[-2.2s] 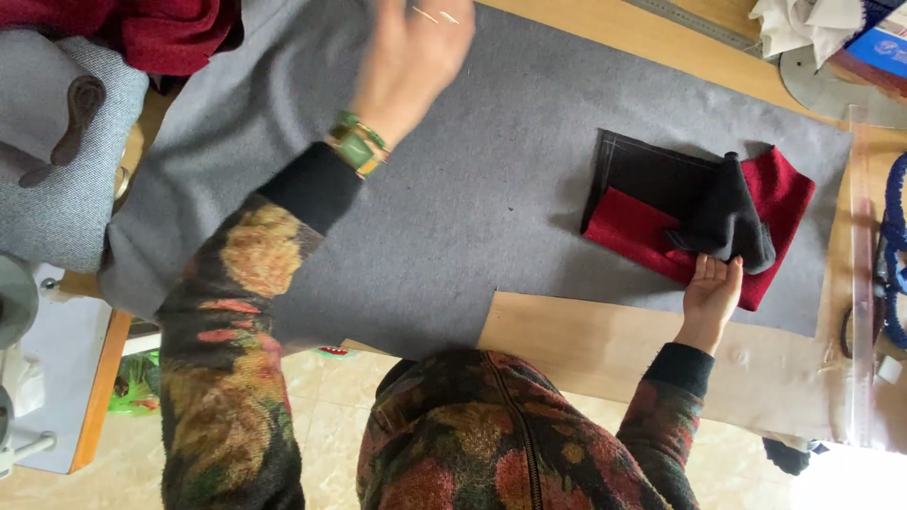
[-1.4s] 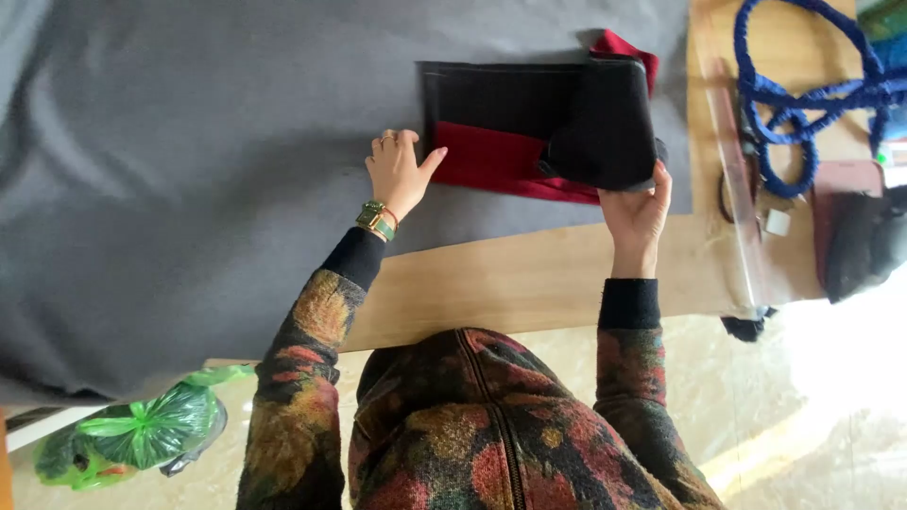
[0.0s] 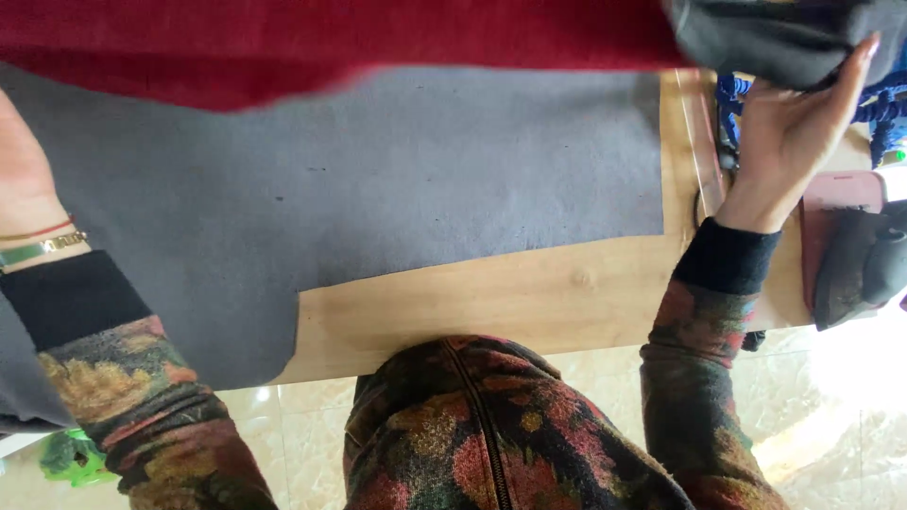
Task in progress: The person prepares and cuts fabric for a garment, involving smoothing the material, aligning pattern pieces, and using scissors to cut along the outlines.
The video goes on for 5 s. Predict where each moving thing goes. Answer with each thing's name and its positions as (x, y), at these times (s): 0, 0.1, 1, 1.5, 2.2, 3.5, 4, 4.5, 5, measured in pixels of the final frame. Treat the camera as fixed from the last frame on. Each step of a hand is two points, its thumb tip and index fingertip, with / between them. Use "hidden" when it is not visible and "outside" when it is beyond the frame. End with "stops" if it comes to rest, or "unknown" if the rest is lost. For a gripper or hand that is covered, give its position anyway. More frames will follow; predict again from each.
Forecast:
black chalk-marked fabric piece with red underside: (383, 35) (411, 73) (398, 119) (389, 136) (393, 143) (377, 164) (381, 159) stops
left hand: outside outside/(5, 121) (239, 175)/(250, 156) (196, 236)/(197, 209) (164, 244)/(148, 224) (137, 227)/(131, 233) (145, 222)/(114, 210) (158, 219)/(102, 215) (136, 215)/(88, 232)
right hand: (856, 59)/(840, 13) (759, 89)/(741, 55) (645, 166)/(643, 151) (640, 190)/(648, 179) (641, 197)/(652, 182) (635, 191)/(644, 168) (638, 181)/(648, 163) (630, 190)/(657, 169) (654, 237)/(671, 218)

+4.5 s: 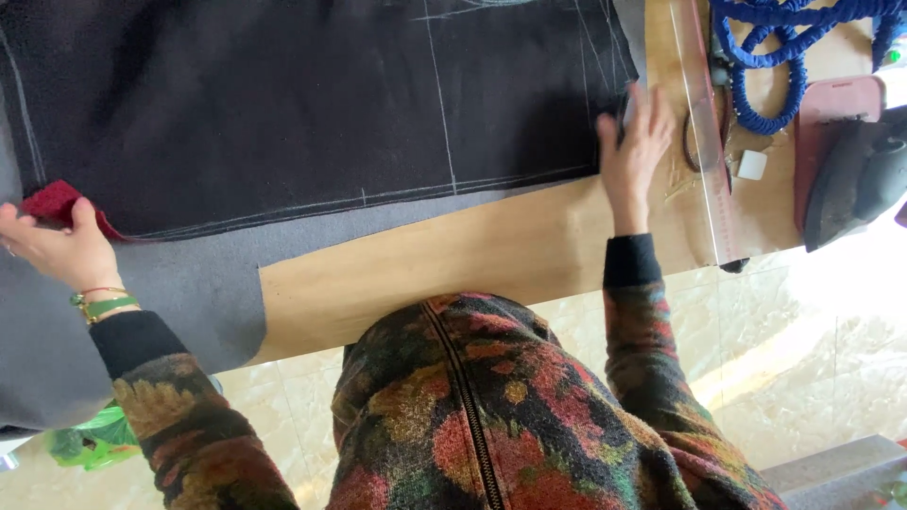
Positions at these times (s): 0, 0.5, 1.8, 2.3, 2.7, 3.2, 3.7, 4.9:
black chalk-marked fabric piece with red underside: (326, 99) (327, 98) (333, 116) (315, 105) (305, 99) (306, 96) (305, 98) (299, 83)
left hand: (78, 199)/(4, 201) (45, 196)/outside (50, 172)/(37, 186) (2, 168)/outside (24, 182)/(10, 193) (26, 188)/(17, 198) (16, 110)/(6, 117) (251, 79)/(227, 22)
right hand: (609, 115)/(637, 88) (636, 166)/(654, 144) (611, 74)/(641, 55) (623, 57)/(639, 60) (611, 60)/(627, 52) (613, 52)/(628, 38) (582, 36)/(606, 9) (517, 33)/outside

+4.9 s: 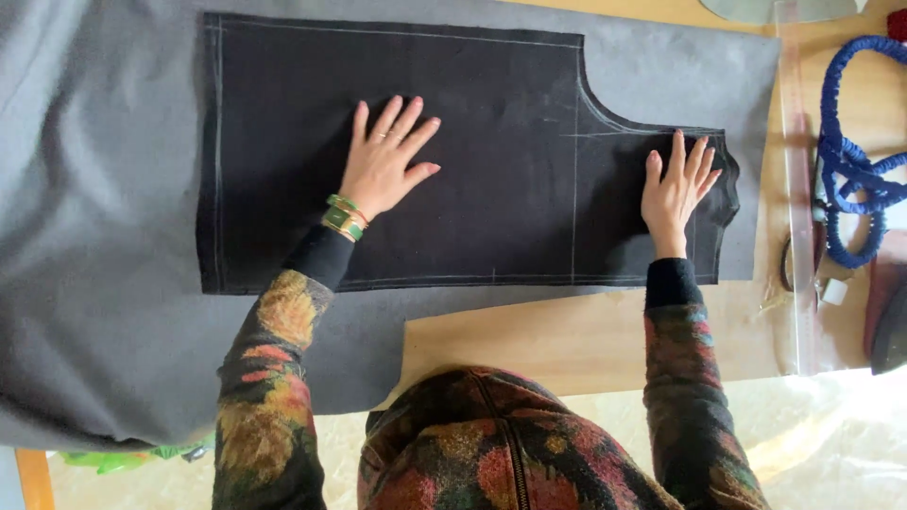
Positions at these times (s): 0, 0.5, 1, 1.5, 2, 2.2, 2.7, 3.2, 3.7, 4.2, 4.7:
black chalk-marked fabric piece with red underside: (453, 159) (453, 159) (470, 162) (473, 159) (459, 161) (459, 161) (459, 161) (459, 161) (459, 161) (473, 177) (518, 163)
left hand: (437, 163)/(434, 117) (242, 74)/(200, 52) (225, 46)/(220, 48) (231, 44)/(226, 39) (312, 91)/(271, 54) (409, 198)/(394, 155) (397, 222)/(373, 184) (584, 250)/(590, 214) (545, 88)/(551, 67) (543, 44)/(544, 35) (592, 9)/(595, 7)
right hand: (657, 153)/(684, 131) (668, 136)/(686, 119) (577, 66)/(593, 73) (581, 56)/(594, 69) (566, 87)/(587, 58) (532, 176)/(553, 141) (708, 306)/(736, 299) (725, 300)/(752, 288) (746, 185)/(753, 168) (722, 158)/(736, 163) (786, 150)/(798, 158)

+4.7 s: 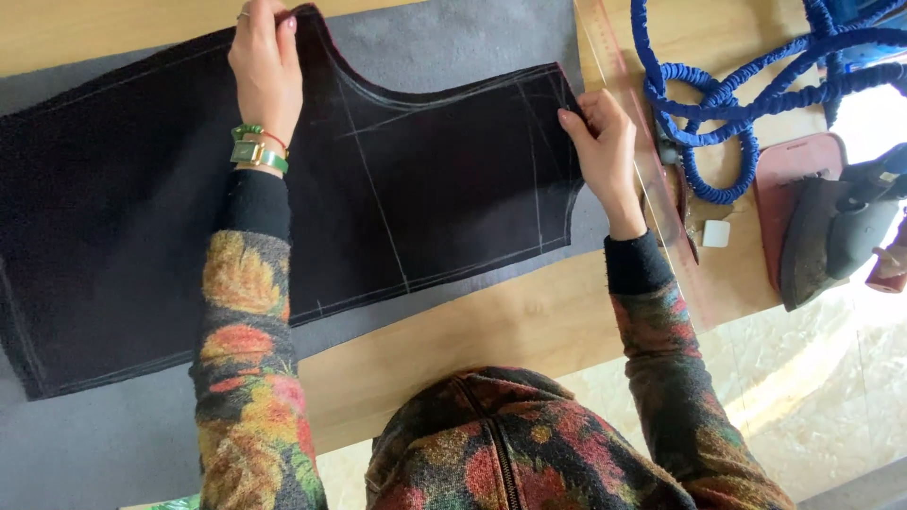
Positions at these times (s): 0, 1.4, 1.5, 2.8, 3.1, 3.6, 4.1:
black chalk-marked fabric piece with red underside: (291, 198) (278, 218) (283, 221) (291, 216) (293, 215) stops
left hand: (286, 21)/(286, 19) (204, 351)/(202, 353) (94, 383)/(69, 391) (88, 349)/(68, 366) (88, 356)/(67, 370) (94, 337)/(59, 346) (234, 256)/(186, 232)
right hand: (564, 113)/(575, 119) (556, 228)/(568, 208) (553, 228)/(564, 206) (575, 231)/(579, 203) (584, 235)/(587, 204) (571, 222)/(572, 198) (517, 206)/(527, 182)

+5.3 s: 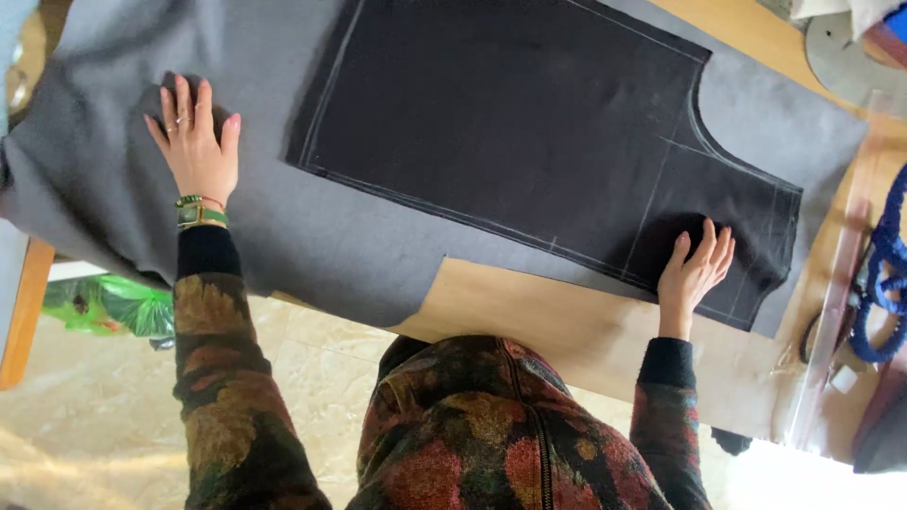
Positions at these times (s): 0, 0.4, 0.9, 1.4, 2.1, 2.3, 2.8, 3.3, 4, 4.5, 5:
left hand: (235, 115)/(207, 83) (295, 147)/(277, 123) (278, 148)/(271, 128) (326, 173)/(332, 155) (381, 151)/(353, 105) (459, 184)/(450, 133) (558, 241)/(576, 198) (665, 273)/(686, 234) (723, 159)/(724, 156) (735, 218)/(758, 186) (749, 293)/(772, 252)
right hand: (685, 235)/(706, 219) (515, 225)/(521, 200) (510, 215)/(515, 206) (465, 207)/(466, 181) (558, 228)/(583, 200) (582, 237)/(614, 213) (667, 294)/(705, 285) (799, 297)/(821, 287) (784, 213)/(802, 224) (793, 222)/(812, 211) (762, 259)/(790, 232)

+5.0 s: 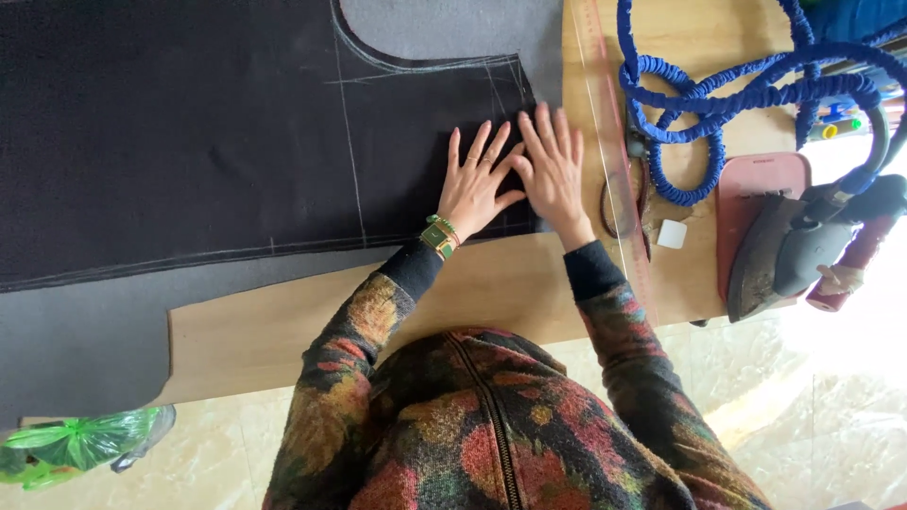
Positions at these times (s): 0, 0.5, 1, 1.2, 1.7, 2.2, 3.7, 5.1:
long clear plastic ruler: (612, 156) (616, 160) (619, 177) (632, 177) (639, 158) (644, 161) (706, 269) (744, 158)
left hand: (527, 195)/(525, 142) (559, 227)/(559, 180) (413, 276)/(396, 241) (405, 301)/(386, 267) (410, 302)/(394, 268) (409, 301)/(394, 268) (409, 299)/(402, 266) (415, 299)/(404, 267)
right hand: (510, 156)/(522, 114) (592, 210)/(624, 180) (613, 241)/(643, 211) (625, 240)/(649, 212) (630, 191)/(641, 182) (634, 217)/(654, 198) (659, 397)/(691, 393) (683, 220)/(706, 216)

